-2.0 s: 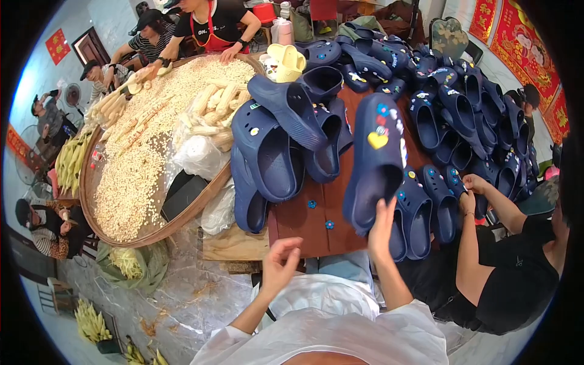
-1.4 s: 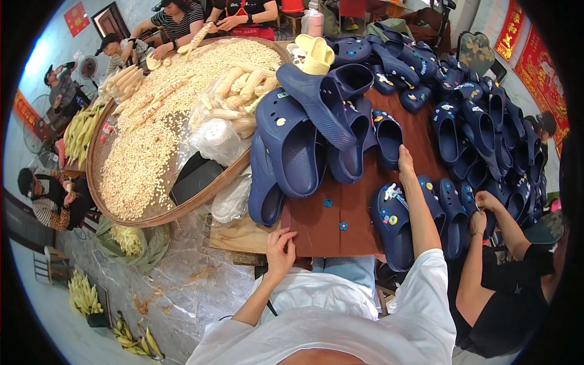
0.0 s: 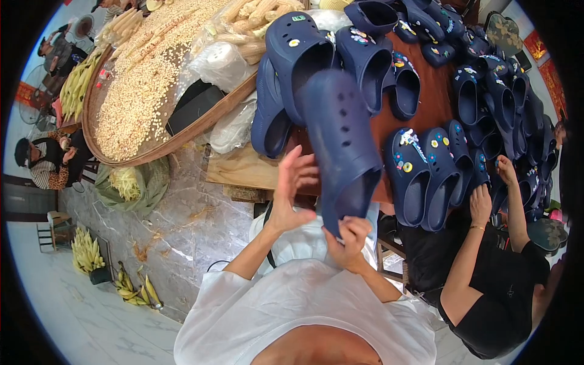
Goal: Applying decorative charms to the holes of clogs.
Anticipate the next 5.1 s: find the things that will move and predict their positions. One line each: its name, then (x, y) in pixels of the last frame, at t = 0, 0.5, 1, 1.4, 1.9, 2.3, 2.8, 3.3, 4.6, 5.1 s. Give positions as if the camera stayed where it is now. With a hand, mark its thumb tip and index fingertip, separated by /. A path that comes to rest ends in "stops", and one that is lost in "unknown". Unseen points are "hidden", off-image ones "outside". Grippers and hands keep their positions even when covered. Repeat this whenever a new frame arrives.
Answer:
plain navy clog: (343, 151) (320, 200) (317, 192) (318, 191) (320, 185) (322, 188) (314, 195) (313, 199) hidden hidden
blue flower charm: hidden hidden (354, 165) (342, 144) (340, 149) (336, 149) (332, 165) (329, 168) hidden hidden
blue flower charm: (338, 135) (338, 135) (338, 135) (338, 135) (338, 135) (338, 135) (338, 135) (338, 135) (323, 156) (325, 159)
left hand: (318, 202)/(301, 150) (301, 218)/(294, 187) (298, 199)/(295, 179) (297, 192)/(298, 173) (319, 202)/(323, 188) (314, 162)/(327, 155) (314, 174)/(327, 166) unknown
right hand: (323, 229)/(336, 226) (339, 229)/(341, 223) (354, 168)/(356, 159) (342, 146)/(344, 139) (342, 150)/(341, 143) (337, 148)/(341, 131) (331, 166)/(331, 140) (331, 169)/(333, 146) (330, 162)/(332, 155) (329, 168)/(331, 159)

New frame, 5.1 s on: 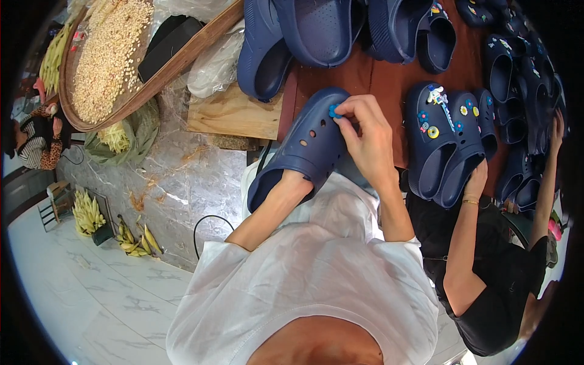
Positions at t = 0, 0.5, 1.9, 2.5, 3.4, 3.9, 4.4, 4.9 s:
plain navy clog: hidden hidden (321, 132) (333, 129) (367, 125) (378, 125) (370, 128) (370, 128)
blue flower charm: hidden hidden hidden (354, 88) (377, 84) (389, 80) hidden hidden
blue flower charm: (335, 110) (338, 119) hidden (339, 83) (365, 82) (377, 78) hidden hidden
right hand: (339, 122)/(343, 111) (340, 124)/(347, 113) (336, 94)/(347, 77) (350, 93)/(370, 76) (384, 149)/(399, 124) (395, 143)/(410, 119) (396, 67)/(415, 41) (387, 90)/(404, 68)

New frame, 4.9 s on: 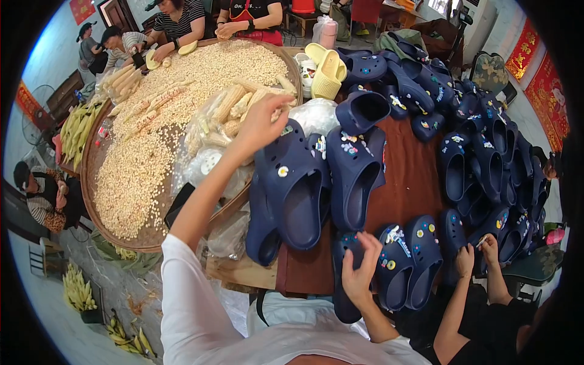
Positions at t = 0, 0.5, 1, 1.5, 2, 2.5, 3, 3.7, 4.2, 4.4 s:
pale yellow slide sandal: (328, 75) (331, 77) (324, 75) (334, 85) stops
white clog with colorful charms: (306, 73) (306, 73) (306, 73) (306, 73) (308, 80) (307, 80) (311, 70) (322, 34) (301, 36) (270, 147)
left hand: (285, 114)/(290, 101) (316, 95)/(323, 77) (317, 88)/(323, 83) (323, 86)/(329, 74) (311, 86)/(308, 65) (313, 81)/(305, 64) (317, 80)/(313, 65) (317, 64)/(314, 48) (282, 108)/(277, 85) (240, 226)/(233, 204)
right hand: (349, 251)/(359, 235) (349, 255)/(351, 249) (346, 257)/(348, 254) (346, 258)/(348, 256) (348, 260)/(349, 258) (348, 262)/(351, 261) (346, 260)/(349, 260) (348, 249)/(349, 248) (356, 241)/(355, 237) (358, 249)/(357, 245)

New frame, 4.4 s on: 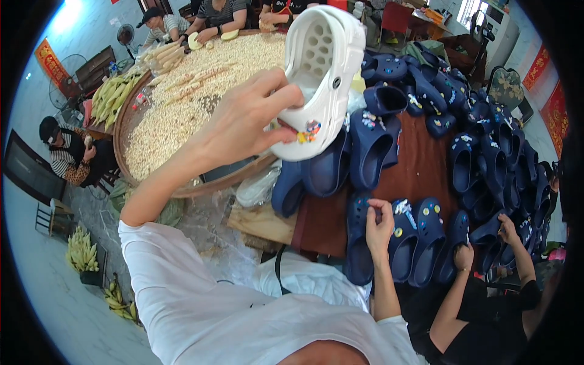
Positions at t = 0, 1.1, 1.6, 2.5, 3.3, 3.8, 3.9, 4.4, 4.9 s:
white clog with colorful charms: (318, 82) (290, 237) (287, 235) (292, 236) stops
white stuffing paper: hidden (298, 232) (297, 227) (299, 242) (314, 239) (309, 242) (301, 250) (304, 248) (307, 246)
left hand: (289, 132)/(294, 103) (264, 254)/(278, 221) (278, 259)/(251, 221) (277, 259)/(252, 229) (277, 260)/(253, 229) (277, 258)/(256, 226) (277, 258)/(256, 227) (276, 256)/(258, 224) (272, 254)/(262, 219)
right hand: (371, 209)/(370, 205) (326, 228)/(334, 213) (300, 232)/(304, 223) (307, 236)/(308, 232) (324, 237)/(325, 226) (303, 243)/(302, 237) (298, 252)/(298, 246) (296, 249)/(294, 244) (336, 233)/(336, 223)

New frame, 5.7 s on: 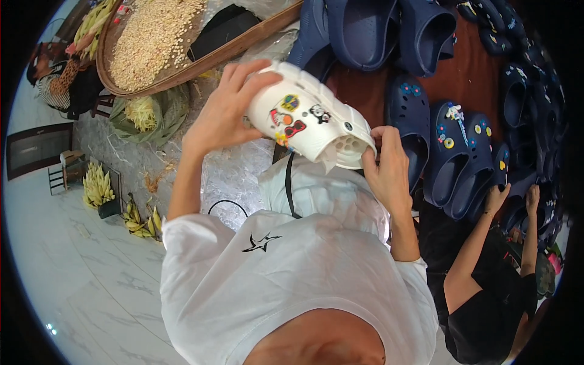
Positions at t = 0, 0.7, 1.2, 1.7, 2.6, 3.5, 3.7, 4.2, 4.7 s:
white clog with colorful charms: (312, 117) (314, 88) (304, 86) (306, 83) (307, 83) (305, 77) (302, 78) (235, 99) (221, 91)
white stuffing paper: (328, 159) (325, 128) (304, 117) (306, 119) (308, 118) (306, 121) (304, 121) (231, 132) (220, 121)
left hand: (264, 127)/(278, 77) (321, 135)/(275, 80) (294, 121)/(271, 78) (291, 80)/(277, 77) (279, 82)/(279, 80) (318, 121)/(275, 84) (311, 122)/(270, 88) (233, 128)/(216, 104) (220, 120)/(204, 95)
right hand: (371, 147)/(374, 132) (356, 138)/(364, 117) (343, 128)/(347, 116) (321, 85)/(332, 88) (333, 84)/(337, 84) (322, 119)/(338, 78) (320, 120)/(341, 80) (313, 110)/(318, 78) (297, 93)/(311, 93)

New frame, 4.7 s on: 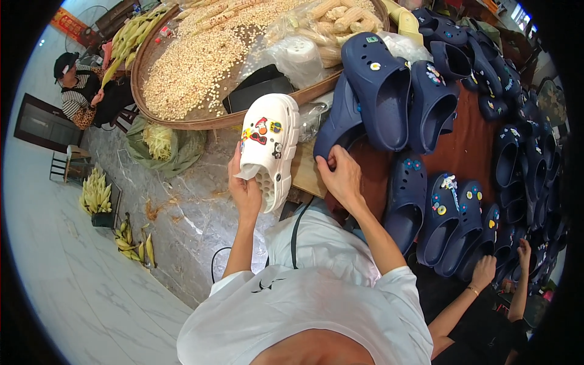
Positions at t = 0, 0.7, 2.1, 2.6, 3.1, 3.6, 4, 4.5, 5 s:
white clog with colorful charms: (269, 151) (308, 129) (358, 89) (358, 89) (358, 89) (358, 89) (363, 107) (350, 107) (306, 142)
navy clog with green and daisy charms: (377, 89) (373, 90) (387, 160) (385, 175) (392, 166) (417, 136) (405, 67) (400, 75) (400, 75)
navy clog with flower and bunny charms: (339, 120) (339, 120) (339, 120) (347, 137) (346, 160) (356, 169) stops
white stuffing paper: (248, 172) (282, 142) hidden hidden hidden hidden hidden hidden hidden
left hand: (248, 171)/(239, 144) (277, 142)/(274, 112) (325, 159)/(309, 137) (322, 162)/(317, 140) (333, 193)/(324, 170) (333, 156)/(307, 129) (345, 136)/(316, 99) (317, 123)/(301, 98) (260, 165)/(260, 155)
right hand: (318, 160)/(330, 162) (369, 140)/(383, 128) (361, 210)/(370, 206) (356, 222)/(366, 223) (360, 212)/(371, 216) (383, 189)/(395, 194) (388, 93)/(401, 85) (365, 164)/(379, 148) (377, 166)/(385, 151)

